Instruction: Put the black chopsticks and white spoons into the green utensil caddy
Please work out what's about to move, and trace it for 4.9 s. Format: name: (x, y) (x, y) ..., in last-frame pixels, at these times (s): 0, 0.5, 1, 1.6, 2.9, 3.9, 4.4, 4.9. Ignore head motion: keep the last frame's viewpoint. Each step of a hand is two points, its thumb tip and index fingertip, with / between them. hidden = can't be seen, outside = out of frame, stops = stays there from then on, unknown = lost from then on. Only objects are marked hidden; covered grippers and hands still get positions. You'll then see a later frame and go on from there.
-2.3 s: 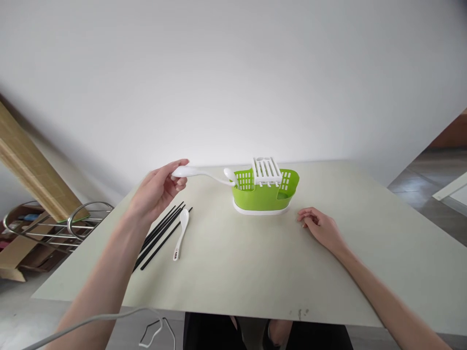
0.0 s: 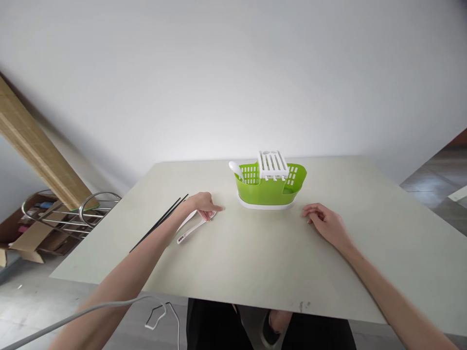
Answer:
green utensil caddy: (269, 186) (269, 186) (269, 186) (269, 186) (269, 186) (268, 186) (229, 173) (203, 169)
white spoon: (236, 170) (236, 170) (236, 170) (236, 166) (201, 231) (207, 228) stops
left hand: (227, 214)/(211, 216) (220, 207)/(204, 211) (220, 167)/(216, 170) (238, 157)/(231, 161) (224, 215)/(217, 216) (281, 181)/(285, 168) (232, 164)/(232, 156) (200, 163)/(199, 152)

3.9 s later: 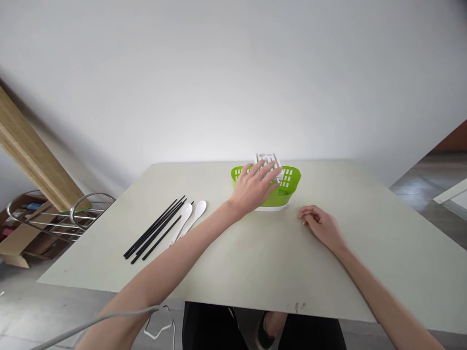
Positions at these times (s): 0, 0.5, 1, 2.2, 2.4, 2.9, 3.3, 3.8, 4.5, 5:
green utensil caddy: (266, 189) (227, 176) (201, 171) stops
left hand: (279, 184)/(282, 172) (230, 167)/(231, 159) (198, 165)/(197, 154) (226, 251)/(219, 260) (224, 251)/(218, 261) (227, 252)/(224, 258) stops

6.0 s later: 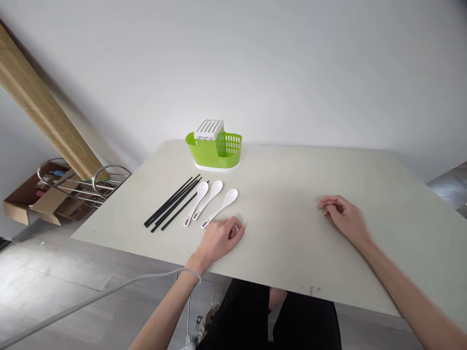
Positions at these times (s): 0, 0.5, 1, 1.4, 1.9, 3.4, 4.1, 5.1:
bundle of black chopsticks: (175, 202) (175, 202) (175, 202) (175, 202) (175, 202) (175, 202) (180, 193) (143, 165)
left hand: (242, 228)/(238, 233) (242, 226)/(238, 231) (241, 226)/(237, 232) (235, 215)/(232, 220) (201, 135)/(198, 125) (182, 190)/(179, 181) (173, 202)/(173, 203) (149, 164)/(153, 168)

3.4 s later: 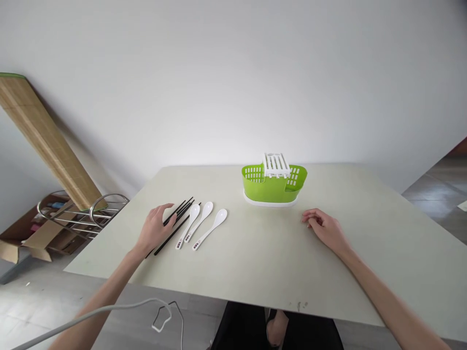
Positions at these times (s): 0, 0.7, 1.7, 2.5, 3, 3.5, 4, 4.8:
bundle of black chopsticks: (171, 223) (176, 217) (143, 195) (209, 204) (258, 209) (265, 217) (257, 212) (249, 224)
left hand: (177, 214)/(175, 206) (169, 226)/(169, 227) (148, 193)/(152, 196) (204, 196)/(208, 193) (255, 199)/(255, 204) (271, 210)/(271, 213) (266, 209)/(266, 213) (237, 193)/(238, 205)
right hand: (311, 219)/(304, 217) (311, 220)/(305, 218) (311, 220)/(304, 217) (308, 223)/(302, 220) (294, 218)/(282, 213) (289, 218)/(279, 216) (277, 223)/(269, 231) (262, 243)/(268, 260)

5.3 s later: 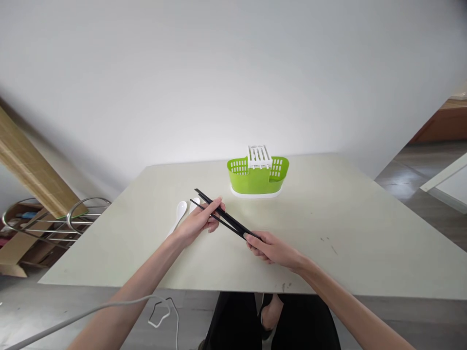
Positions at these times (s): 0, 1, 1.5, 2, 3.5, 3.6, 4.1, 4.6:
white spoon: (199, 223) (199, 223) (199, 223) (199, 223) (199, 223) (199, 223) (199, 223) (199, 210)
white spoon: (177, 221) (177, 221) (177, 221) (177, 221) (177, 221) (177, 221) (177, 221) (191, 211)
bundle of black chopsticks: (227, 219) (219, 212) (196, 149) (225, 150) (230, 234) stops
left hand: (223, 198)/(224, 214) (208, 190)/(212, 206) (184, 136)/(190, 146) (222, 137)/(225, 149) (227, 203)/(219, 204) (217, 201)/(212, 203) (196, 233)/(177, 218) (191, 221)/(185, 226)
right hand: (244, 234)/(253, 249) (251, 237)/(255, 239) (302, 223)/(300, 225) (300, 221)/(297, 225) (299, 225)/(297, 227) stops

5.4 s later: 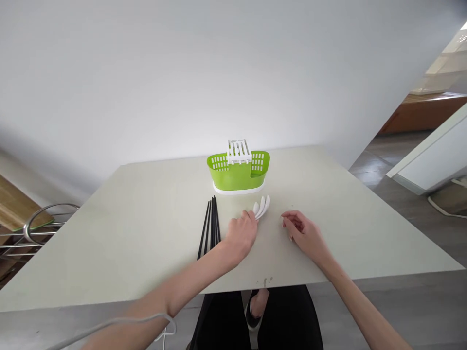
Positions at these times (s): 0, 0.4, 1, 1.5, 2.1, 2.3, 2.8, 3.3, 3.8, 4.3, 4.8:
white spoon: (260, 209) (271, 212) (261, 228) stops
white spoon: (265, 209) (275, 212) (268, 229) stops
white spoon: (255, 210) (263, 214) (254, 231) stops
pair of black chopsticks: (204, 230) (204, 230) (204, 230) (204, 230) (177, 244) (172, 244) (217, 244) (219, 200) (207, 130) (204, 150) (201, 151)
left hand: (253, 222)/(250, 222) (256, 230)/(258, 227) (220, 224)/(211, 223) (202, 240)/(196, 240) (165, 260)/(174, 260) (156, 255)/(166, 256) (220, 254)/(222, 253) (205, 211)/(210, 220) (175, 189)/(180, 199) (179, 191)/(183, 203) (179, 191)/(183, 203)
right hand: (285, 217)/(282, 218) (288, 215)/(285, 217) (288, 217)/(285, 218) (285, 219)/(284, 219) (284, 221)/(284, 220) (285, 221)/(284, 220) (253, 224)/(246, 216) (222, 183)/(225, 197) (197, 128)/(207, 136) (200, 157)/(209, 158) (198, 158)/(207, 157)

